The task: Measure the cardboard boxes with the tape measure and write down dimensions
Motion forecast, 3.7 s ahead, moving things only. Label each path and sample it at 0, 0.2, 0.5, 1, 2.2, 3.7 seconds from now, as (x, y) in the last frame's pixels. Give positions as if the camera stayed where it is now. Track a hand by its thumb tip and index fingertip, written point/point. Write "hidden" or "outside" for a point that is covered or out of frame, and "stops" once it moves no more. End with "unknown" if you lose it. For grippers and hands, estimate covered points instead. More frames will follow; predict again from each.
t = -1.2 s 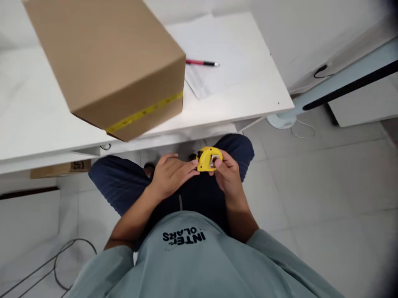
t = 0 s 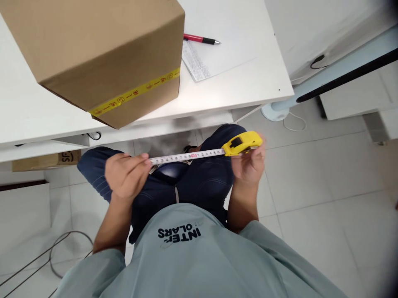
yellow tape measure: (243, 143) (205, 155) (189, 156) (194, 116) (133, 12) (134, 11)
red and black pen: (201, 39) (201, 39) (201, 39) (201, 39) (195, 33) (168, 10)
white paper sheet with handwriting: (215, 41) (215, 41) (215, 41) (205, 21) (187, 93) (187, 93)
left hand: (149, 162)/(148, 164) (184, 173)/(186, 174) (186, 175)/(177, 155) (207, 133)/(204, 95) (151, 3)/outside outside
right hand: (256, 146)/(250, 133) (215, 156)/(211, 142) (195, 157)/(194, 145) (210, 68)/(203, 80) (200, 45)/(193, 37) (153, 35)/(155, 40)

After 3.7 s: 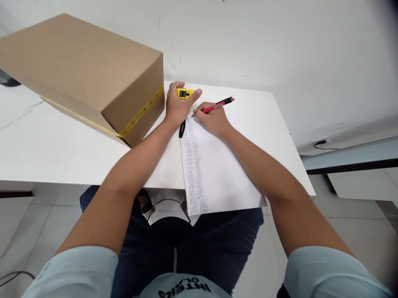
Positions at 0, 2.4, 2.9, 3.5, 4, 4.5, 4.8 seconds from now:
yellow tape measure: (184, 94) hidden hidden (181, 90) (175, 88) (194, 156) outside
red and black pen: (215, 106) (219, 105) (221, 104) (223, 103) (222, 101) (213, 113) (203, 126)
right hand: (195, 113)/(197, 117) (199, 113)/(202, 117) (199, 112)/(203, 117) (199, 109)/(204, 115) (206, 97)/(205, 102) (186, 113)/(184, 107) outside/(132, 265)

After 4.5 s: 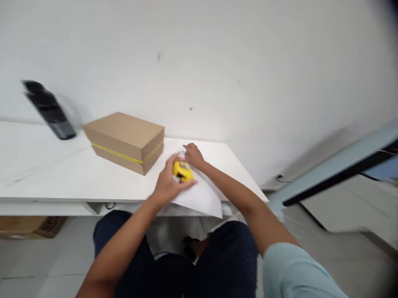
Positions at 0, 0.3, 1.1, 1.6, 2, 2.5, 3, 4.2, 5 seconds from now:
cardboard box with yellow tape: (126, 142) (126, 142) (137, 149) (148, 161) stops
yellow tape measure: (182, 171) (174, 252) (205, 241) (200, 226) (189, 194) (183, 189) (192, 155) (185, 153) (187, 155)
left hand: (186, 170)/(172, 144) (170, 283)/(183, 266) (129, 163)/(130, 141) (115, 175)/(137, 159) (193, 231)/(177, 210) (183, 229)/(176, 189) (113, 161)/(117, 153) (109, 178)/(110, 163) (101, 178)/(99, 179)
right hand: (175, 152)/(174, 150) (178, 262)/(155, 222) (196, 214)/(179, 223) (200, 201)/(185, 203) (206, 158)/(181, 172) (194, 183)/(176, 177) (189, 160)/(189, 148) (180, 156)/(184, 143) (184, 161)/(186, 147)

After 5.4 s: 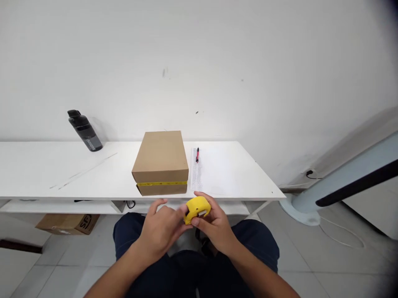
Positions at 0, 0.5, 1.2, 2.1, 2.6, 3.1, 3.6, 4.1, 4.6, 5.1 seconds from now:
cardboard box with yellow tape: (162, 161) (160, 159) (161, 176) (177, 165) stops
yellow tape measure: (197, 209) (203, 222) (209, 223) (210, 231) (201, 217) (245, 170) (234, 165) (236, 165) (236, 165) (238, 176)
left hand: (185, 222)/(185, 206) (192, 173)/(179, 158) (116, 198)/(127, 180) (204, 248)/(203, 238) (182, 227)/(185, 225) (126, 169)/(121, 166) (134, 169)/(135, 166) (139, 171)/(138, 166) (139, 171)/(138, 165) (151, 182)/(155, 175)
right hand: (192, 217)/(194, 193) (205, 222)/(202, 214) (211, 220)/(209, 219) (211, 237)/(206, 219) (199, 223)/(198, 210) (239, 182)/(250, 157) (232, 171)/(241, 152) (233, 173)/(242, 153) (233, 174)/(242, 152) (232, 187)/(245, 164)

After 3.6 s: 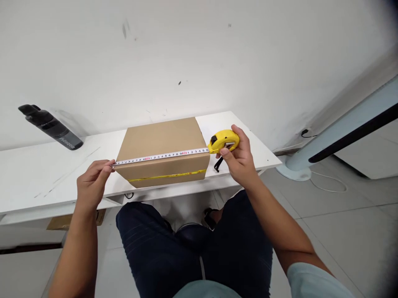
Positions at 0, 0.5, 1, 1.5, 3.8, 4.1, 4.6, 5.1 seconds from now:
cardboard box with yellow tape: (163, 151) (163, 151) (163, 151) (163, 151) (150, 161) (152, 157) stops
yellow tape measure: (223, 142) (225, 142) (225, 141) (228, 155) (182, 216) (193, 186) (190, 208) (192, 209)
left hand: (111, 167)/(113, 162) (117, 168)/(115, 162) (118, 168)/(116, 161) (130, 179)/(132, 172) unknown
right hand: (221, 150)/(230, 125) (222, 151)/(231, 126) (223, 152)/(232, 125) (222, 168)/(235, 140) (186, 230)/(189, 165) (194, 191)/(192, 157) (193, 223)/(186, 197) (195, 223)/(190, 199)

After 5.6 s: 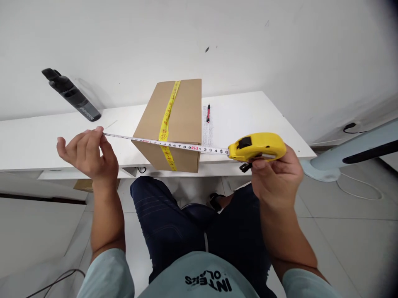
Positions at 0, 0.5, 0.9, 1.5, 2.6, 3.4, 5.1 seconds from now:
yellow tape measure: (257, 148) (250, 127) (230, 127) (234, 126) (216, 118) (221, 166) (208, 124)
red and black pen: (208, 113) (208, 113) (208, 113) (208, 113) (208, 113) (208, 113) (218, 117)
left hand: (97, 141)/(98, 131) (125, 140)/(124, 133) (146, 152)/(138, 133) (147, 150)/(137, 134) (140, 141)/(140, 134) (236, 191)/(230, 150) (215, 132)/(209, 122)
right hand: (252, 158)/(265, 141) (248, 137)/(254, 121) (226, 142)/(233, 117) (230, 142)/(239, 119) (216, 128)/(217, 118) (234, 171)/(224, 176) (221, 105)/(217, 108)

